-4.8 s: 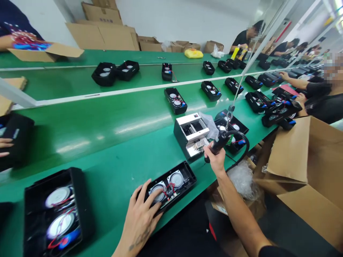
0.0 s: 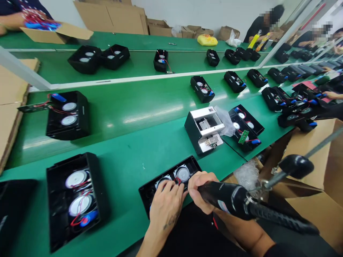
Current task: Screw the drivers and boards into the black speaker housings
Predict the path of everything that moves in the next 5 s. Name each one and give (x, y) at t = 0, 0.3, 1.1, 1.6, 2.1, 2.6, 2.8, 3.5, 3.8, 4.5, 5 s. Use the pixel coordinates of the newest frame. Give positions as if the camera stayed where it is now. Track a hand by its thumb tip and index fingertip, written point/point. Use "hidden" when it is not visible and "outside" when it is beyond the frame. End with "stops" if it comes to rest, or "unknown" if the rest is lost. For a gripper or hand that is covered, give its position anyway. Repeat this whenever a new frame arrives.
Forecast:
black electric screwdriver: hidden (229, 180) (225, 137) stops
black speaker housing with two drivers: (171, 184) (175, 195) (171, 111) (174, 93) stops
black speaker housing with two drivers: (68, 114) (68, 114) (68, 114) (72, 111) (126, 134) (172, 184) (183, 188) (181, 181) (182, 184) (182, 181) (183, 181)
left hand: (183, 189)/(183, 188) (169, 193)/(179, 186) (171, 128)/(169, 125) (102, 122)/(92, 114) (117, 154)/(123, 144) (173, 212)/(180, 207) (163, 204)/(165, 198) (165, 192)/(168, 194) (163, 192)/(169, 188) (176, 198)/(181, 192) (177, 200)/(181, 195)

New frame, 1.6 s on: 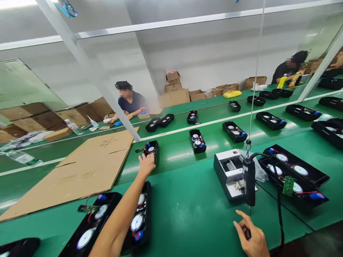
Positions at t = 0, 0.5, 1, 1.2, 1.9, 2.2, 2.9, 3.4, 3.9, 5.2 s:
black speaker housing with two drivers: (151, 153) (172, 170) (200, 224) (212, 232) (209, 218) (206, 217) (210, 221) (211, 221) (209, 214) (210, 215)
left hand: (161, 159)/(157, 154) (166, 183)/(170, 176) outside/(209, 253) (193, 242)/(195, 236) (196, 231)/(198, 235) (194, 229)/(199, 227) (207, 247)/(212, 239) (208, 249)/(212, 244) (211, 242)/(208, 236) (208, 234)/(201, 232)
right hand: (235, 223)/(234, 213) (220, 214)/(218, 208) (212, 214)/(196, 199) (221, 209)/(201, 209) (215, 249)/(214, 242) (206, 217)/(206, 216) (221, 245)/(216, 249) (220, 247)/(212, 252) (215, 239)/(208, 228) (209, 230)/(201, 222)

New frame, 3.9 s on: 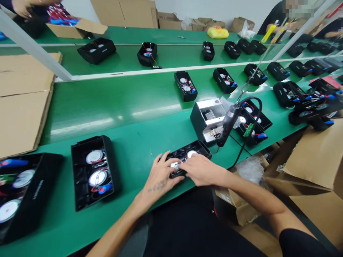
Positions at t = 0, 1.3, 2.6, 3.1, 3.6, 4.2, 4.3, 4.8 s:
black electric screwdriver: (228, 126) (228, 126) (239, 127) (230, 143) (218, 163) (288, 109) (281, 106) (234, 120)
right hand: (186, 176)/(180, 170) (181, 171)/(173, 167) (219, 130)/(225, 122) unknown

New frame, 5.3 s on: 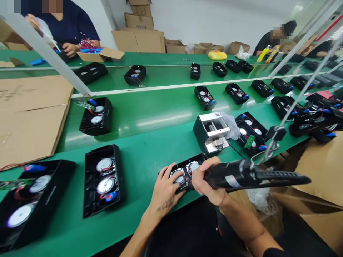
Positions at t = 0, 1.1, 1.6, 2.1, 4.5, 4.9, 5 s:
black electric screwdriver: (226, 176) (202, 185) (253, 153) (237, 127) (254, 160) (228, 138) (228, 138)
black speaker housing with two drivers: (185, 173) (183, 173) (185, 174) (190, 173) (185, 174) (177, 176) (179, 162)
left hand: (184, 189)/(183, 186) (183, 187)/(188, 178) (178, 189)/(176, 190) (184, 186)/(187, 178) (160, 186)/(174, 178) (161, 195)/(163, 198) (167, 180)/(168, 183)
right hand: (194, 180)/(200, 169) (172, 194)/(179, 186) (224, 147)/(229, 144) (218, 132)/(226, 131) (227, 157)/(232, 153) (224, 158)/(231, 152) (220, 165)/(225, 159)

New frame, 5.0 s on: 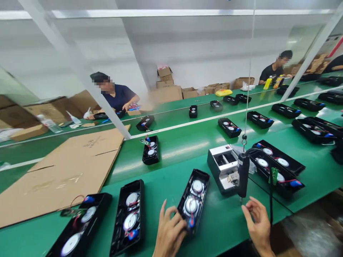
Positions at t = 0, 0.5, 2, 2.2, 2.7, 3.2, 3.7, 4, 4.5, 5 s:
black speaker housing with two drivers: (193, 198) (195, 139) stops
black speaker housing with two drivers: (151, 150) (151, 150) (202, 221) (201, 220) (200, 219) (202, 218) (203, 210) (201, 206) (201, 206) (203, 217)
left hand: (185, 220)/(186, 224) (180, 150)/(176, 145) (179, 225)/(184, 222) (178, 223)/(184, 224) (184, 233)/(181, 222) (197, 242)/(199, 235) (198, 236)/(197, 227) (196, 222)/(188, 220) (197, 223)/(189, 220) (197, 240)/(195, 238)
right hand: (243, 204)/(248, 197) (231, 210)/(229, 204) (211, 204)/(196, 203) (200, 246)/(194, 237) (206, 221)/(200, 219) (210, 245)/(204, 244) (203, 227)/(197, 226) (201, 217)/(193, 210) (197, 219)/(190, 210) (243, 172)/(250, 164)

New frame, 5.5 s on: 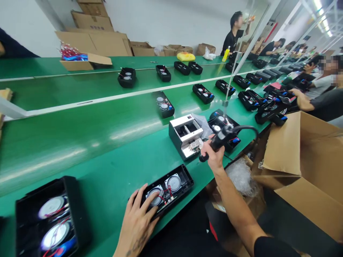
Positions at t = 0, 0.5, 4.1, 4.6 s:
black electric screwdriver: (219, 141) (205, 134) (172, 208) (216, 169)
black speaker housing with two drivers: (163, 191) (163, 190) (162, 189) (141, 185)
left hand: (156, 209)/(158, 208) (157, 205)/(158, 207) (157, 204)/(164, 194) (143, 204)/(143, 199)
right hand: (204, 142)/(208, 138) (193, 143)/(198, 136) (142, 224)/(144, 212) (190, 172)/(195, 164)

